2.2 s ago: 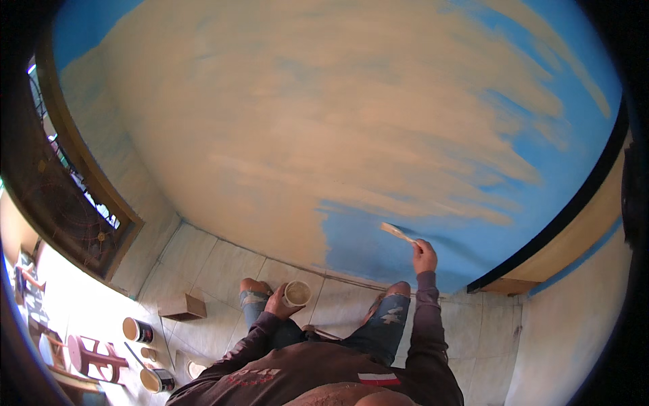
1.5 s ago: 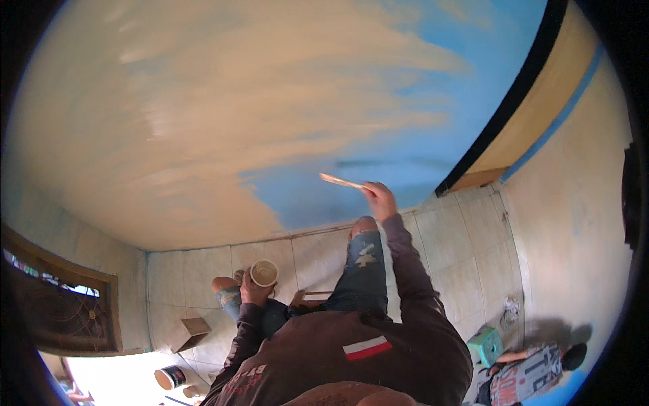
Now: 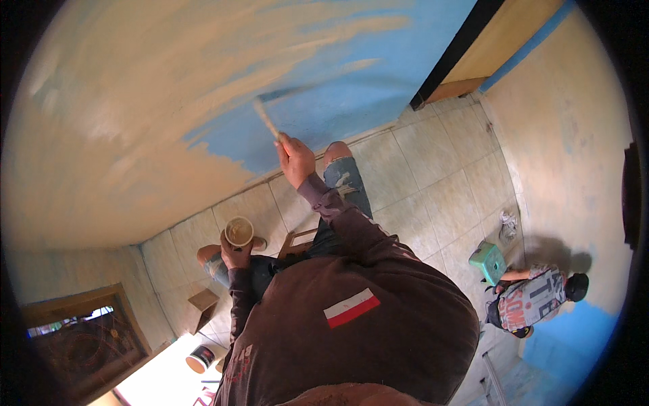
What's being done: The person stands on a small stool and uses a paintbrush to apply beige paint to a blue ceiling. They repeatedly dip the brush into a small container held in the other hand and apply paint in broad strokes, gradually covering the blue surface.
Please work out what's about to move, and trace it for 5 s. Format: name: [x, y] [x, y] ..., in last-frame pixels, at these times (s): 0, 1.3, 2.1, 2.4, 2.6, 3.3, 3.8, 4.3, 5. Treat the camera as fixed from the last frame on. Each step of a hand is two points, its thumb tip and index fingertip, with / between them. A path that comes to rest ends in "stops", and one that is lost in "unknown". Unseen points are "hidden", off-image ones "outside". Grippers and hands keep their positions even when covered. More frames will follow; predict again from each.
paintbrush coated in beige paint: [268, 121] [248, 149] [331, 100] [377, 89] [387, 85] [248, 143] [321, 94] [392, 81] [251, 140]
right hand: [278, 142]/[281, 134] [264, 162]/[262, 153] [350, 106]/[353, 104] [388, 104]/[391, 103] [384, 102]/[385, 99] [258, 150]/[259, 145] [346, 88]/[346, 93] [393, 97]/[388, 99] [268, 152]/[267, 149]

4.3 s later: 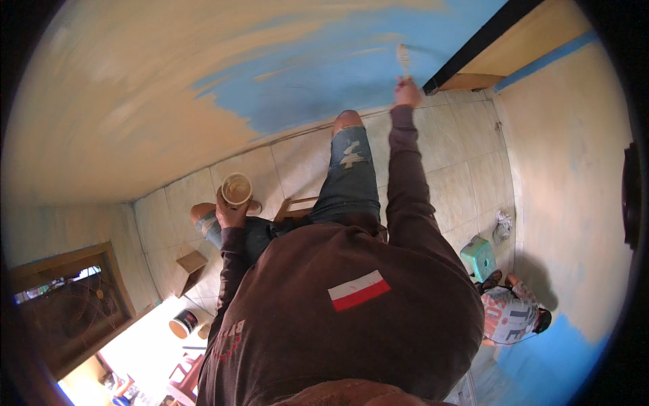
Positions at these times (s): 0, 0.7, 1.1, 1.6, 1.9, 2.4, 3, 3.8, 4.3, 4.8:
paintbrush coated in beige paint: [404, 62] [252, 105] [330, 67] [295, 124] [253, 183] stops
small plastic paint cup: [236, 189] [235, 190] [234, 189] [239, 190] [243, 191] [250, 191] stops
left hand: [249, 198]/[222, 185] [249, 198]/[222, 187] [248, 197]/[221, 188] [251, 197]/[226, 185] [255, 198]/[231, 182] [260, 202]/[235, 181] [258, 200]/[233, 180] [260, 199]/[235, 180] [260, 201]/[234, 179] [262, 204]/[236, 179]
right hand: [403, 78]/[397, 79] [269, 118]/[268, 114] [351, 82]/[349, 74] [318, 136]/[317, 131] [267, 175]/[266, 169] [258, 186]/[259, 180] [254, 185]/[255, 178] [262, 181]/[262, 175] [253, 184]/[254, 178] [252, 188]/[254, 183]

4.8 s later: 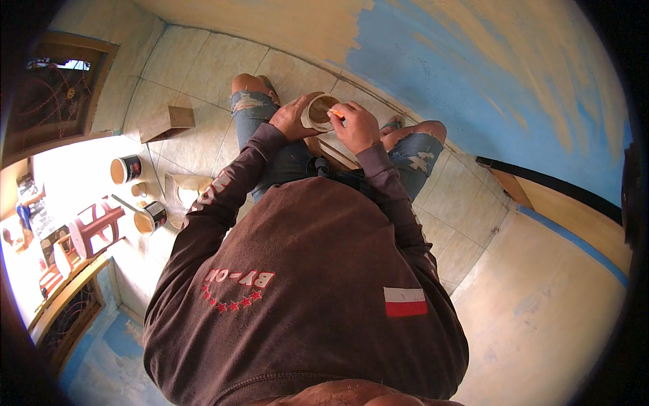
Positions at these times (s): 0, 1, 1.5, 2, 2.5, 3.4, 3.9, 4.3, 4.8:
paintbrush coated in beige paint: [331, 113] [335, 110] [335, 108] [359, 71] [378, 31] [438, 39] [359, 4] [411, 24] [374, 13]
small plastic paint cup: [321, 113] [321, 108] [318, 103] [328, 55] [343, 10] [297, 58] [292, 77] stops
left hand: [318, 132]/[320, 92] [320, 127]/[314, 89] [321, 122]/[310, 86] [341, 76]/[318, 40] [356, 31]/outside [305, 75]/[285, 46] [300, 93]/[280, 63] [297, 96]/[276, 65] [300, 96]/[282, 66]
right hand: [331, 114]/[335, 111] [345, 112]/[349, 112] [363, 112]/[358, 115] [389, 91]/[384, 90] [398, 59]/[389, 57] [441, 63]/[445, 58] [369, 23]/[371, 22] [420, 45]/[422, 40] [385, 36]/[387, 29]

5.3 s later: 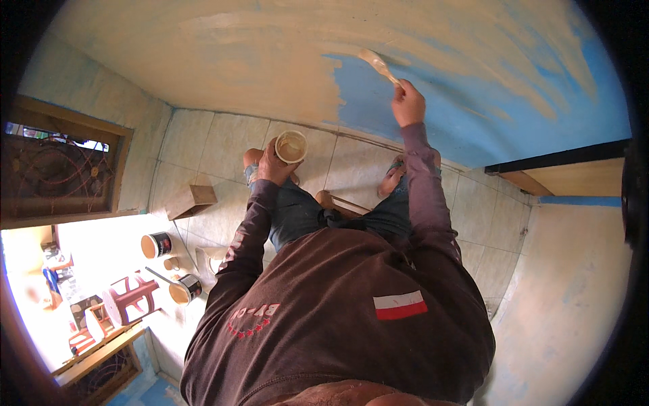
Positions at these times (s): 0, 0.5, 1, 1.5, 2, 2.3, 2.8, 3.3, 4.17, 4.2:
paintbrush coated in beige paint: [382, 68] [323, 61] [390, 69] [322, 60] [389, 72] [404, 83] [348, 67] [401, 86] [422, 89] [409, 91]
right hand: [398, 86]/[399, 83] [336, 76]/[339, 71] [400, 90]/[403, 82] [338, 72]/[341, 62] [403, 86]/[403, 81] [416, 101]/[419, 95] [361, 79]/[361, 72] [413, 104]/[415, 97] [430, 113]/[434, 107] [424, 116]/[427, 109]

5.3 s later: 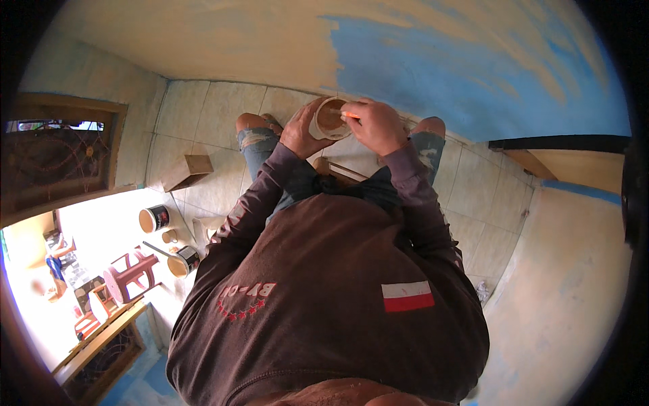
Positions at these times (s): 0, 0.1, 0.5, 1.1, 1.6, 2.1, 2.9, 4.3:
paintbrush coated in beige paint: [338, 114] [339, 118] [337, 115] [353, 104] [370, 56] [401, 25] [499, 94] [497, 78]
small plastic paint cup: [330, 119] [329, 119] [329, 117] [319, 103] [331, 53] [338, 40] [281, 111] [284, 114]
left hand: [335, 138]/[323, 98] [333, 139]/[322, 98] [333, 137]/[321, 96] [331, 118]/[307, 87] [344, 69]/[315, 44] [353, 57]/[324, 31] [288, 127]/[266, 101] [291, 131]/[269, 103]
right hand: [345, 117]/[346, 113] [345, 123]/[347, 120] [343, 120]/[343, 112] [376, 101]/[375, 107] [392, 74]/[385, 75] [418, 46]/[420, 40] [499, 117]/[501, 113] [506, 105]/[509, 100]

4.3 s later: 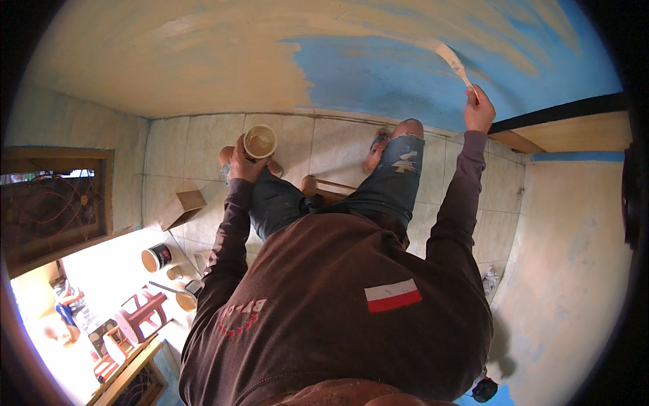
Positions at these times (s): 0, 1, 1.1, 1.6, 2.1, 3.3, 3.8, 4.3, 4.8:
paintbrush coated in beige paint: [456, 65] [365, 33] [391, 38] [450, 66] [349, 27] [352, 7] [477, 56] [343, 10] [459, 47]
right hand: [470, 89]/[472, 84] [384, 50]/[385, 39] [408, 57]/[409, 46] [458, 92]/[463, 82] [364, 39]/[366, 34] [374, 21]/[377, 13] [485, 77]/[489, 72] [365, 23]/[366, 14] [471, 65]/[474, 59]

